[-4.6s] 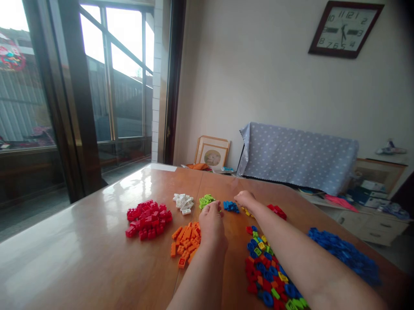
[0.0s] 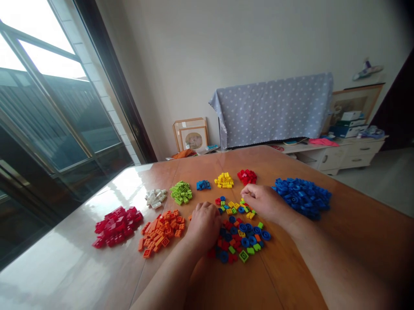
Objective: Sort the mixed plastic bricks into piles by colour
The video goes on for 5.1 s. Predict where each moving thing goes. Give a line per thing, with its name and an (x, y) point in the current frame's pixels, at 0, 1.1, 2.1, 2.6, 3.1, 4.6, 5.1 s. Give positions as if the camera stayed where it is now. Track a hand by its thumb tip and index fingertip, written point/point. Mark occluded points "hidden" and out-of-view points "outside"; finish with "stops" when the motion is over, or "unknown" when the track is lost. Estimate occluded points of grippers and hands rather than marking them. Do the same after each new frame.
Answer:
left hand: (218, 218)/(219, 218) (202, 206)/(203, 204) (218, 216)/(220, 216) (221, 204)/(220, 202) (223, 206)/(222, 204) (217, 200)/(218, 206) (222, 203)/(219, 204)
right hand: (245, 196)/(244, 200) (230, 236)/(228, 235) (231, 215)/(228, 213) (224, 206)/(224, 206) (228, 206)/(223, 206) (221, 205)/(222, 206) (221, 206)/(223, 207)

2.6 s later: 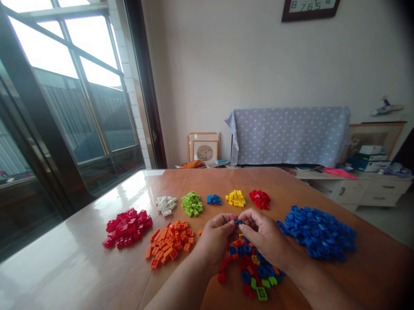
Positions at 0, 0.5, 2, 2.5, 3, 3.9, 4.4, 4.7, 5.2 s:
right hand: (241, 226)/(240, 225) (245, 226)/(239, 225) (240, 224)/(239, 225) (239, 225)/(240, 226) (245, 216)/(243, 221) (240, 226)/(238, 224) (242, 230)/(236, 222) (242, 227)/(235, 220) (242, 219)/(237, 215)

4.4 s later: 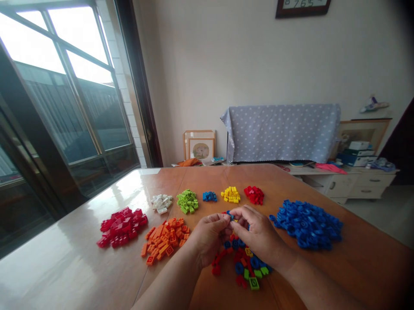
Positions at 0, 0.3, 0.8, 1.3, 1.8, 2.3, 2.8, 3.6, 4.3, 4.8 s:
left hand: (232, 218)/(230, 223) (232, 218)/(230, 221) (232, 217)/(231, 220) (231, 216)/(231, 218) (230, 217)/(230, 219) (231, 218)/(230, 219) (232, 219)/(230, 219) (227, 212)/(229, 217) (226, 215)/(227, 213) (225, 215)/(222, 214)
right hand: (235, 224)/(230, 218) (235, 222)/(229, 215) (236, 214)/(231, 211) (236, 216)/(231, 213) (235, 222)/(229, 214) (235, 222)/(229, 214) (237, 224)/(229, 216) (236, 219)/(230, 212) (240, 217)/(232, 210) (239, 216)/(236, 215)

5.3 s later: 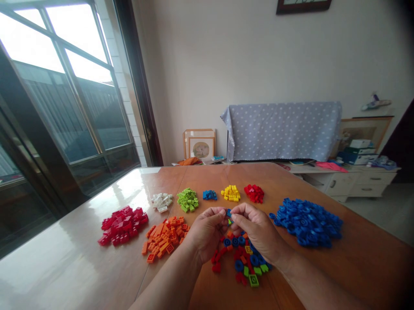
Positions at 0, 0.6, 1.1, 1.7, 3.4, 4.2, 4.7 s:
small light-blue brick: (228, 213) (229, 211) (230, 212) (230, 211) (203, 224) stops
left hand: (227, 213)/(224, 213) (232, 213)/(228, 210) (231, 212)/(227, 214) (231, 211)/(228, 214) (200, 208)/(203, 206) (216, 198)/(215, 187) (217, 200)/(215, 188)
right hand: (234, 215)/(233, 216) (237, 208)/(234, 209) (236, 210)/(234, 210) (236, 210)/(233, 210) (246, 208)/(241, 210) (263, 198)/(258, 202) (260, 199)/(256, 203)

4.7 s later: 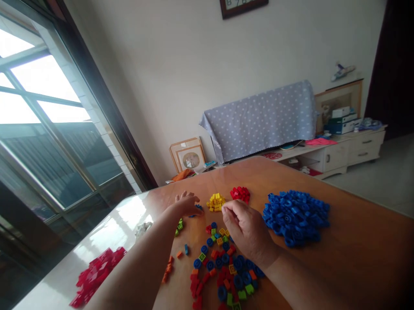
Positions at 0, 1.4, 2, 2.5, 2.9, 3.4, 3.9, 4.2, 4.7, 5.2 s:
small light-blue brick: hidden (207, 220) (194, 242) (191, 250) stops
left hand: (202, 215)/(200, 202) (203, 217)/(210, 215) (191, 239)/(198, 240) (189, 244)/(196, 244) (179, 258)/(179, 254) (167, 245)/(173, 243) (194, 246)/(194, 243) (190, 238)/(193, 235) (177, 230)/(179, 227) (181, 230)/(187, 228)
right hand: (227, 211)/(225, 217) (228, 211)/(226, 216) (226, 214)/(224, 218) (225, 215)/(224, 219) (225, 216)/(223, 219) (225, 216)/(224, 218) (224, 216)/(222, 218) (226, 215)/(224, 217) (230, 209)/(231, 215) (234, 205)/(236, 212)

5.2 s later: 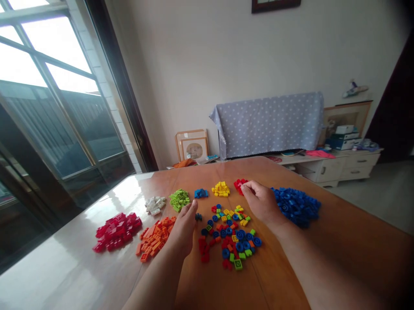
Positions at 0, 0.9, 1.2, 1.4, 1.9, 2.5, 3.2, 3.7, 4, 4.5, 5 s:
square yellow brick: (235, 239) (235, 239) (235, 239) (235, 239) (235, 239) (235, 239) (235, 239) (235, 239) (234, 234) (234, 227) (223, 223)
left hand: (196, 202)/(198, 203) (211, 206)/(210, 210) (209, 206)/(209, 209) (209, 206)/(208, 210) (207, 205)/(206, 210) (208, 214)/(208, 213) (209, 227)/(214, 219) (209, 226)/(214, 220) (208, 226)/(214, 220) (209, 226)/(215, 223) (224, 230)/(224, 231)
right hand: (245, 187)/(244, 194) (240, 234)/(240, 233) (265, 194)/(265, 196) (281, 193)/(283, 196) (284, 192)/(284, 196) (250, 215)/(248, 213) (237, 226)/(235, 225) (243, 221)/(239, 221) (242, 231)/(243, 229) (235, 224)/(239, 229) (222, 216)/(227, 223)

